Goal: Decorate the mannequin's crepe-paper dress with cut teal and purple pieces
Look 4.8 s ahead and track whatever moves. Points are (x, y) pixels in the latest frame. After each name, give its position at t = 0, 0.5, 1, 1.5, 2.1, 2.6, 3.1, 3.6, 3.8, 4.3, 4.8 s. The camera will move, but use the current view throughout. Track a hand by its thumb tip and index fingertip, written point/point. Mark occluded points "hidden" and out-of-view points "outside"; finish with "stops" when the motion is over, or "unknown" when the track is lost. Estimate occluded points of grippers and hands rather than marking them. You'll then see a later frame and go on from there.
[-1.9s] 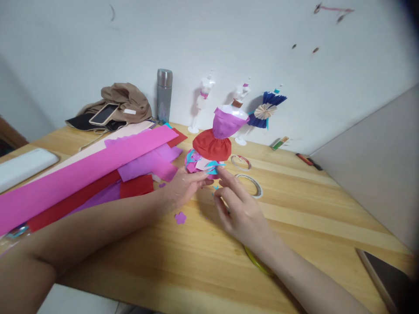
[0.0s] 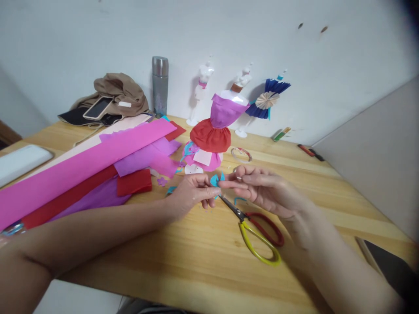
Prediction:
teal paper cutout: (217, 181) (219, 180) (218, 185) (217, 184) (219, 183) (203, 200) stops
left hand: (228, 192)/(221, 192) (231, 194)/(221, 192) (230, 195)/(221, 197) (229, 193)/(219, 199) (221, 192)/(216, 193) (177, 146)/(188, 155) (204, 156)/(200, 157) (207, 162)/(201, 158) (203, 157)/(200, 160) (205, 161)/(203, 162) (203, 152)/(202, 164)
right hand: (239, 177)/(239, 177) (238, 178)/(237, 178) (240, 177)/(238, 177) (243, 175)/(242, 173) (240, 178)/(242, 179) (218, 221)/(229, 220) (218, 210)/(228, 214) (214, 209)/(226, 215) (218, 198)/(223, 207) (212, 189)/(215, 197) (213, 190)/(213, 199)

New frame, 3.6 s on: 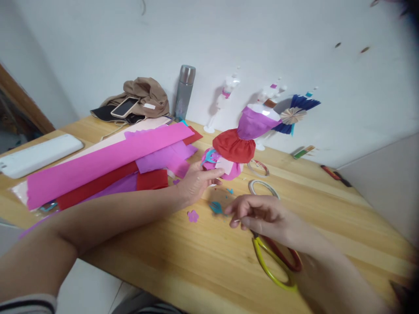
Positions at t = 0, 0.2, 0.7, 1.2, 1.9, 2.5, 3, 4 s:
left hand: (230, 170)/(223, 165) (225, 164)/(220, 167) (227, 168)/(223, 169) (227, 160)/(222, 171) (236, 170)/(223, 174) (237, 174)/(226, 179) (241, 182)/(228, 188) (240, 182)/(230, 185)
right hand: (235, 218)/(245, 226) (239, 208)/(243, 218) (231, 198)/(234, 207) (232, 199)/(231, 208) (240, 185)/(245, 192) (241, 178)/(239, 183) (242, 180)/(239, 184) (238, 180)/(230, 183)

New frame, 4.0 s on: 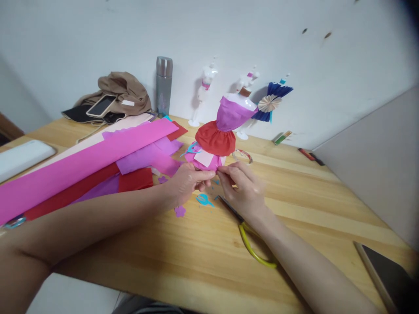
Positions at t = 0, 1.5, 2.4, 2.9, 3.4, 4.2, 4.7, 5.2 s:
left hand: (220, 173)/(212, 177) (219, 190)/(215, 192) (219, 198)/(212, 198) (213, 191)/(216, 190) (210, 188)/(211, 185) unknown
right hand: (219, 171)/(213, 174) (205, 195)/(197, 193) (202, 192)/(205, 205) (209, 193)/(197, 196) (207, 197)/(193, 184) (202, 196)/(209, 208) (203, 191)/(205, 203) (213, 187)/(217, 194)

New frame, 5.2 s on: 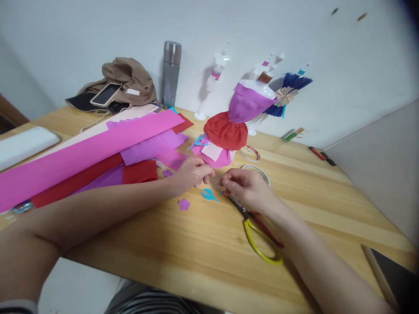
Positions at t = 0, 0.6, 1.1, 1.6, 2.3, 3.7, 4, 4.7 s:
teal paper cutout: (208, 194) (206, 196) (226, 187) (227, 183) (224, 184) (227, 177) (224, 178) (220, 197)
left hand: (211, 172)/(211, 180) (209, 174)/(208, 183) (229, 183)/(223, 186) (226, 180)/(222, 183) (226, 186)/(222, 188) (227, 186)/(223, 181) (231, 182)/(220, 182) (217, 202)/(217, 202)
right hand: (218, 182)/(222, 189) (212, 194)/(213, 197) (219, 187)/(227, 180) unknown

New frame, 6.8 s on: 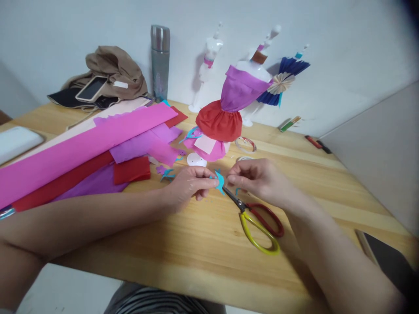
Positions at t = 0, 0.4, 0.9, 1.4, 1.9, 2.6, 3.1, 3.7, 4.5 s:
teal paper cutout: (219, 181) (221, 177) (229, 162) (218, 149) stops
left hand: (226, 182)/(214, 185) (225, 181)/(215, 182) (210, 173)/(208, 169) (214, 165)/(206, 161) (224, 154)/(212, 159) (224, 151)/(216, 157) (227, 156)/(218, 156) stops
right hand: (223, 180)/(230, 183) (213, 185)/(230, 189) (223, 167)/(240, 173) (212, 154)/(226, 161) (213, 150)/(228, 160) (213, 147)/(226, 158) (214, 150)/(228, 159) (218, 150)/(227, 159) (214, 150)/(229, 159)

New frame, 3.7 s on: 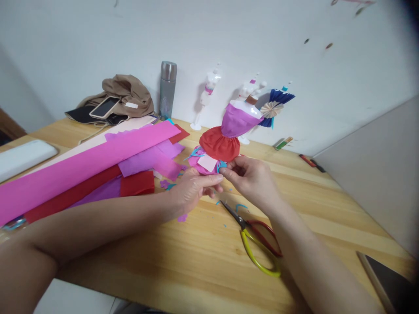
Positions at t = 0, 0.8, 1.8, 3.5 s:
right hand: (220, 168)/(228, 177) (216, 168)/(229, 177) (215, 168)/(230, 178) (204, 177)/(202, 187)

